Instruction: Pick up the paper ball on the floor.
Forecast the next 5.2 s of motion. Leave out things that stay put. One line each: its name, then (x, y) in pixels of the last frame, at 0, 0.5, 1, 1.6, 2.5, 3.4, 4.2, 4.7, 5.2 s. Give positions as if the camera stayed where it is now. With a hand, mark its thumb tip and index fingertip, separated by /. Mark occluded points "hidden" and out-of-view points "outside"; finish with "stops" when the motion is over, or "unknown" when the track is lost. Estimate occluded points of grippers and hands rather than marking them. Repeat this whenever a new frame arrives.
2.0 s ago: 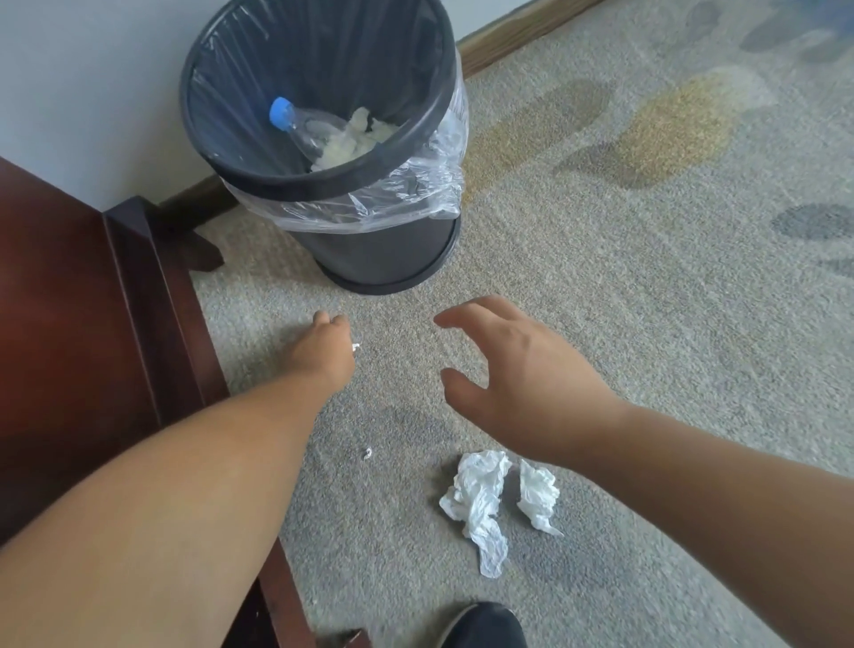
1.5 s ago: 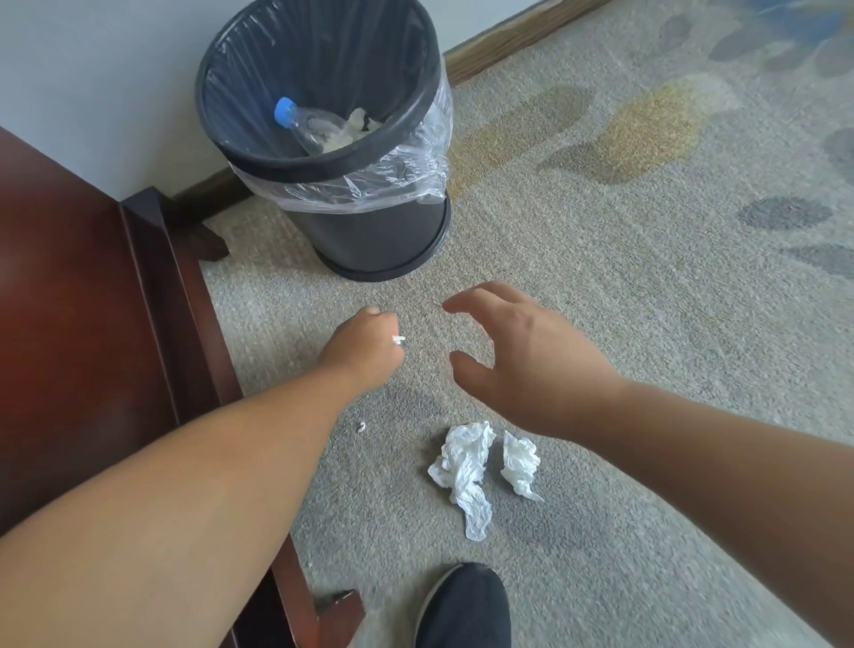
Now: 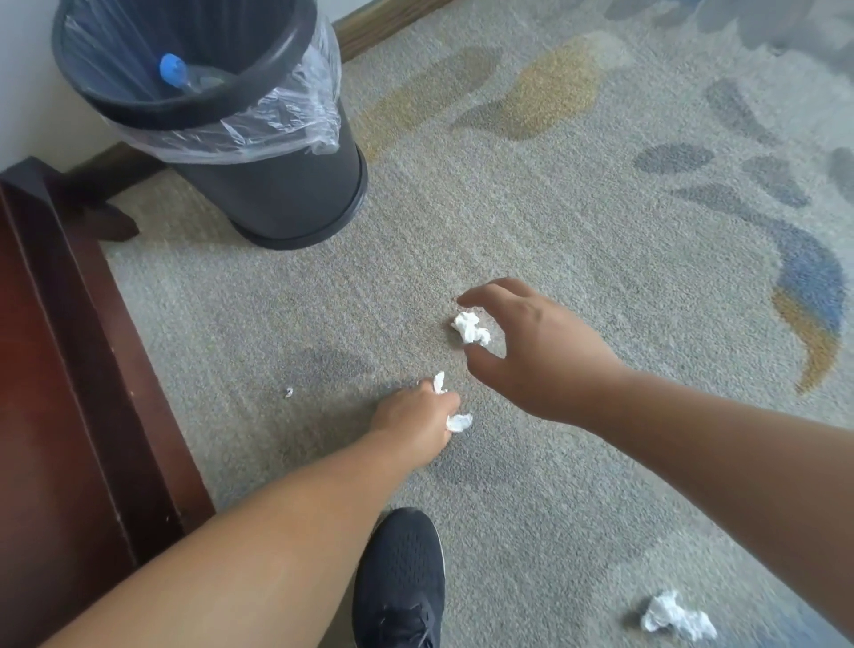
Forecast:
white crumpled paper wad: (439, 383) (469, 314) (627, 384) (817, 574) outside outside hidden hidden hidden
white paper ball: (470, 329) (495, 337) hidden hidden hidden hidden hidden hidden hidden
left hand: (447, 420)/(446, 407) (464, 348)/(478, 324) (622, 381)/(606, 394) (817, 584)/(786, 565) outside outside unknown
right hand: (462, 338)/(453, 288) (522, 300)/(520, 255) (688, 425)/(690, 365) (733, 611)/(739, 556) outside outside unknown

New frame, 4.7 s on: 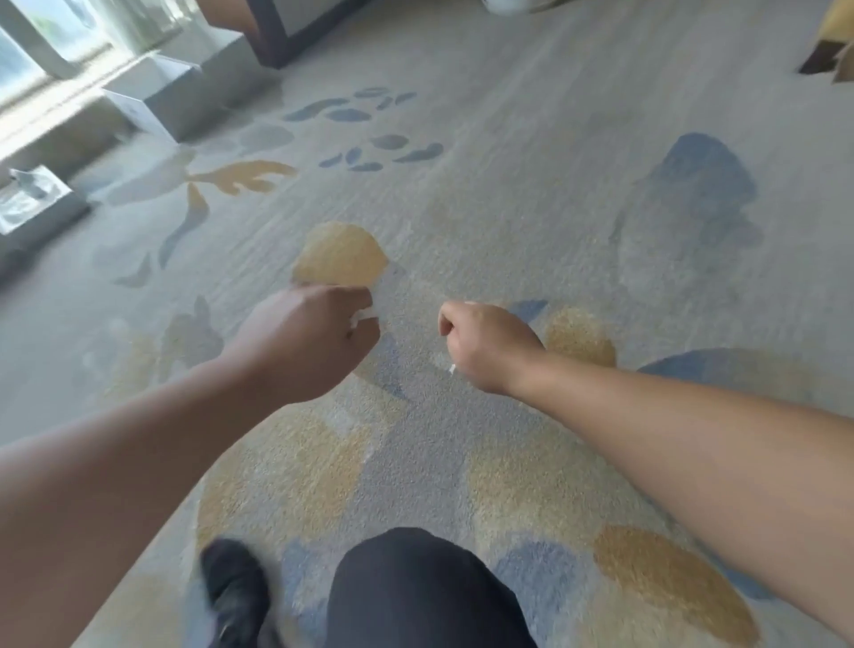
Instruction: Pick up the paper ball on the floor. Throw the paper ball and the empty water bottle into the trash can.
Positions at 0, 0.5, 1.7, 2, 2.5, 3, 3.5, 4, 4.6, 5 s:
white crumpled paper wad: (362, 318) (463, 237) hidden hidden hidden hidden hidden hidden hidden hidden
twisted white tissue: (452, 369) (503, 207) hidden hidden hidden hidden hidden hidden hidden hidden
left hand: (370, 305)/(347, 327) (465, 233)/(455, 243) unknown
right hand: (463, 326)/(452, 340) (511, 260)/(504, 267) unknown

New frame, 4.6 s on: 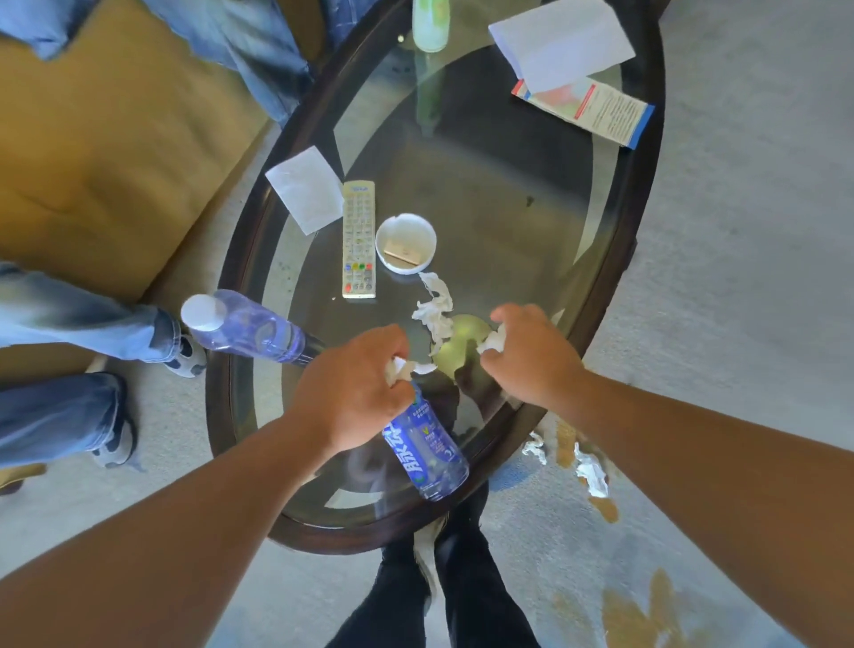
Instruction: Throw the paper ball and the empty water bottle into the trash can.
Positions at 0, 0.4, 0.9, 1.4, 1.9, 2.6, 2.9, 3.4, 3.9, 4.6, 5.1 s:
white crumpled paper wad: (404, 370) (396, 370) (359, 355) (376, 330) (397, 332) (304, 358) (276, 403) (288, 441) (345, 374) hidden hidden
small crumpled white tissue: (492, 341) (487, 354) (427, 326) hidden hidden hidden hidden hidden hidden hidden hidden
ragged white tissue: (434, 309) (434, 309) (428, 285) (409, 331) hidden hidden hidden hidden hidden hidden hidden
blue-labeled empty bottle: (422, 438) (422, 438) (422, 438) (422, 438) (422, 438) (422, 438) (422, 438) (402, 426) (463, 343) hidden hidden
left hand: (404, 378)/(399, 368) (394, 378)/(393, 367) (359, 365)/(355, 354) (380, 341)/(378, 306) (406, 332)/(414, 290) (330, 356)/(317, 342) (301, 402)/(285, 398) (309, 438)/(297, 434) (362, 377)/(352, 370) unknown
right hand: (485, 347)/(493, 313) (496, 355)/(494, 339) (430, 336)/(416, 304) (410, 319)/(408, 314) (401, 326)/(381, 282) (397, 336)/(374, 283) (388, 402)/(416, 332) (374, 433)/(406, 389) (422, 354)/(474, 291) unknown

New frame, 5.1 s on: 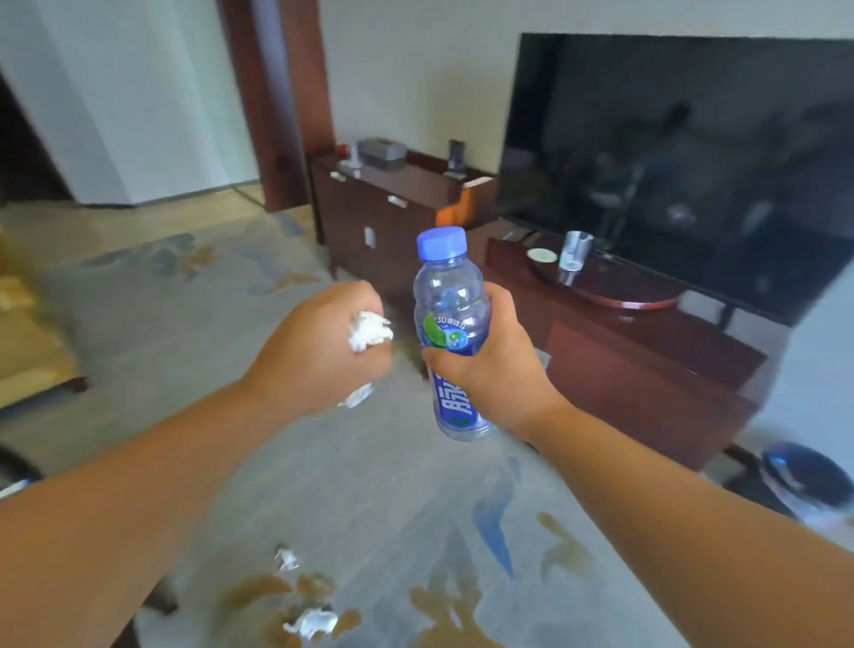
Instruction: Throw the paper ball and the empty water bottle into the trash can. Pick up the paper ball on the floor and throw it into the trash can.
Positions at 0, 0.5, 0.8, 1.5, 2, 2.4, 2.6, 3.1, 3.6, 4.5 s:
white crumpled paper wad: (368, 333) (713, 302) outside outside outside outside outside (845, 446) (802, 467) (797, 479)
blue-labeled empty bottle: (454, 337) (821, 350) outside outside outside outside outside outside (831, 472) (818, 477)
left hand: (380, 343)/(366, 331) (731, 313)/(725, 299) outside outside outside outside outside outside (828, 456)/(818, 452) outside
right hand: (425, 358)/(459, 297) (771, 349)/outside outside outside outside outside outside outside (845, 463)/outside outside

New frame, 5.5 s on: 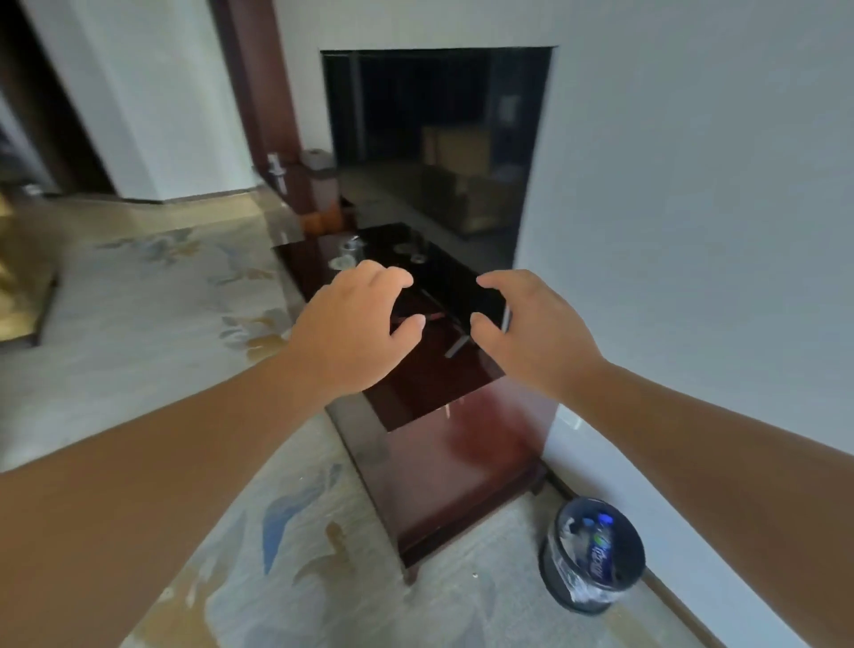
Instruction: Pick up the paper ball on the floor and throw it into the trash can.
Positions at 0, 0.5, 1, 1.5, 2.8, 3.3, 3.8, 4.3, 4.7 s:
small white paper ball: hidden hidden (5, 598) (5, 598) (5, 598) (5, 598) (5, 598) (5, 598) (11, 575)
left hand: (422, 312)/(407, 278) (199, 366)/(188, 325) outside outside outside outside (7, 533)/(8, 526) (23, 599)/(27, 586) (23, 577)/(29, 571)
right hand: (471, 307)/(476, 268) (262, 350)/(263, 305) outside outside outside outside (22, 514)/(29, 506) (53, 560)/(56, 550) (74, 566)/(62, 567)

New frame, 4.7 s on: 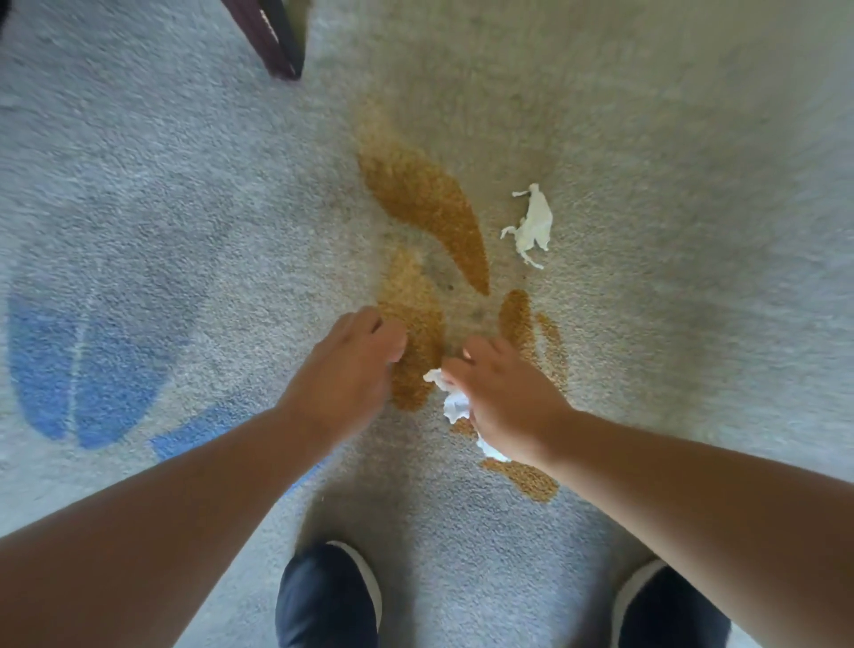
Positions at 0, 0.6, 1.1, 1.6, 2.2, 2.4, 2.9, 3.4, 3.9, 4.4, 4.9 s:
small white paper ball: (351, 340) (395, 264) (443, 180) hidden hidden hidden hidden hidden hidden hidden hidden
large white paper ball: (458, 404) (508, 266) (517, 240) hidden hidden hidden hidden hidden hidden hidden hidden
small white paper scrap: (531, 224) (531, 195) hidden hidden hidden hidden hidden hidden hidden hidden hidden
left hand: (374, 360)/(391, 357) (422, 277)/(443, 290) (430, 227)/(452, 235) unknown
right hand: (475, 399)/(445, 374) (529, 240)/(502, 215) (543, 240)/(519, 214) unknown

